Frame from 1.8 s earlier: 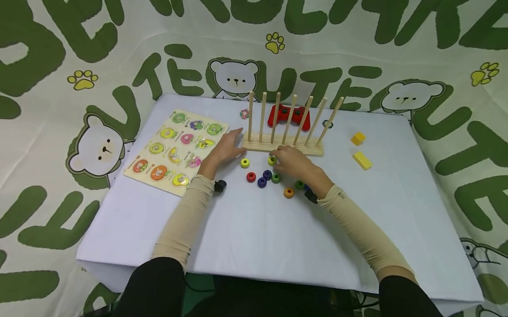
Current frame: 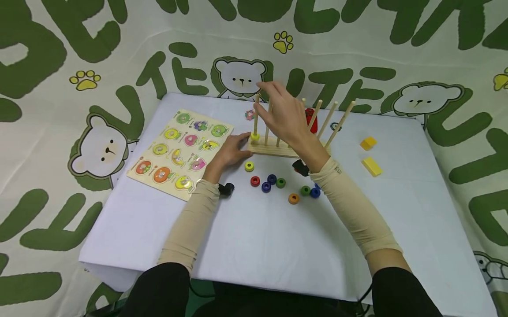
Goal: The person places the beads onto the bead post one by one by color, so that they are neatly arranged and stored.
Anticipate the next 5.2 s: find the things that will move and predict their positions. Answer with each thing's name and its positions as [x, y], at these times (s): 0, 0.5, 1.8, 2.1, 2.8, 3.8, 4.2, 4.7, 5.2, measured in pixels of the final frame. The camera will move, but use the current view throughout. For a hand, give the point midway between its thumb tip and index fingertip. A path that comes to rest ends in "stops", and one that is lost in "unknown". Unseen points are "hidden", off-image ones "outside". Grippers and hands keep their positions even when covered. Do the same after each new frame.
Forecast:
yellow bead: [249, 166] [249, 167] [256, 94] [256, 95] [255, 138] stops
red bead: [255, 181] [255, 181] [255, 181] [255, 181] [255, 181] [267, 138] [273, 94] [270, 98] [267, 143]
right hand: [250, 93] [243, 167] [251, 92] [251, 93] [252, 139] [262, 138] [268, 94] [267, 96] [286, 108]

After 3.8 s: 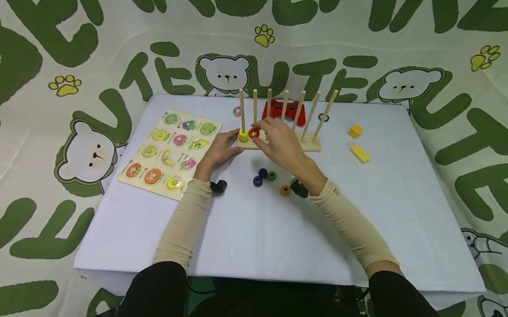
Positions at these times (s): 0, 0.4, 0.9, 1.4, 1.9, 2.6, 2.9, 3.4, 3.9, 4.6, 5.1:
red bead: [254, 133] [256, 89] [255, 93] [255, 138] stops
red bead: [287, 159] [287, 159] [287, 159] [287, 159] [288, 159] [275, 142] [262, 108] [255, 89] [255, 96] [255, 134] [255, 134]
right hand: [247, 134] [249, 88] [249, 91] [268, 102] [281, 157] [268, 143] [257, 107] [248, 88] [248, 91] [281, 120] [266, 170]

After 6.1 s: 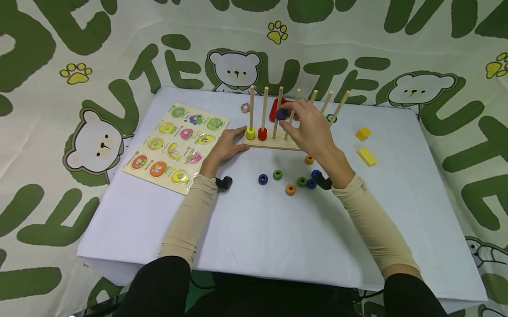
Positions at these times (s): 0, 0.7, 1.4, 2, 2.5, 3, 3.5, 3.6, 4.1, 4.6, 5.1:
purple bead: [282, 114] [282, 87] [274, 137] stops
purple bead: [263, 179] [263, 179] [263, 179] [263, 179] [264, 179] [277, 126] [281, 89] [282, 88] [282, 87] [274, 132] [274, 132]
right hand: [277, 115] [277, 85] [278, 89] [261, 177] [257, 181] [272, 128] [277, 87] [277, 86] [277, 85] [280, 93] [271, 171]

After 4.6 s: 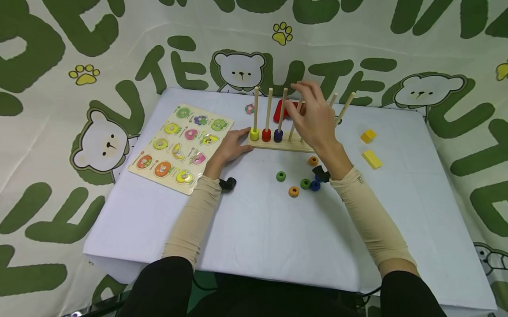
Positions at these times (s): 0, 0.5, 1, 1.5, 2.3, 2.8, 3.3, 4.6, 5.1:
green bead: [281, 176] [281, 176] [283, 171] [304, 105] [303, 91] [290, 139] stops
green bead: [306, 183] [306, 183] [306, 183] [306, 183] [306, 183] [306, 183] [306, 183] [305, 99] [304, 91]
right hand: [284, 94] [274, 172] [277, 171] [301, 105] [300, 89] [302, 93] [301, 159] [302, 97] [300, 89]

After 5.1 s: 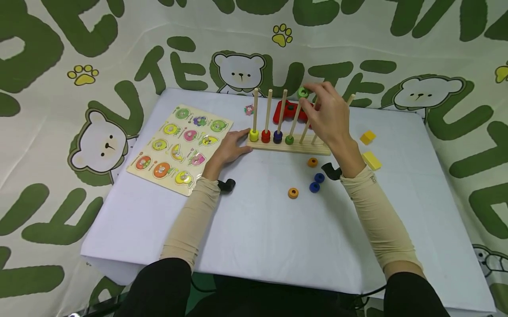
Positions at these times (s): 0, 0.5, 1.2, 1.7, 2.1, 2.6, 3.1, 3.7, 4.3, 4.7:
green bead: [303, 92] [291, 136] stops
orange bead: [313, 162] [313, 162] [314, 162] [312, 163] [320, 128] [322, 92] [318, 97] [301, 142] stops
orange bead: [293, 193] [293, 193] [293, 193] [293, 193] [293, 193] [293, 193] [293, 193] [293, 193] [290, 189] [322, 132]
right hand: [299, 90] [300, 93] [312, 162] [309, 163] [317, 129] [320, 91] [316, 95] [294, 160] [285, 191] [317, 132]

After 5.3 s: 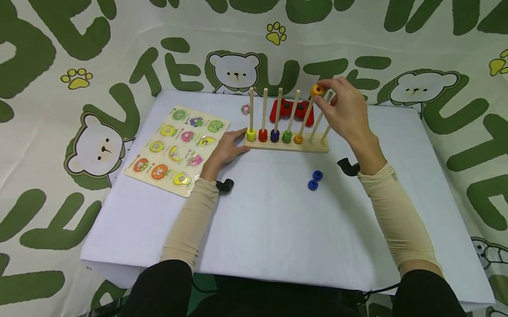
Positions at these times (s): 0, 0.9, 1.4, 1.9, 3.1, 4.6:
orange bead: [317, 90] [300, 135] stops
blue bead: [317, 175] [317, 175] [317, 174] [325, 130] [310, 139] [310, 139]
blue bead: [313, 185] [313, 185] [313, 185] [313, 185] [313, 185] [335, 101]
right hand: [313, 89] [317, 138] [313, 177] [322, 131] [331, 93] [334, 100]

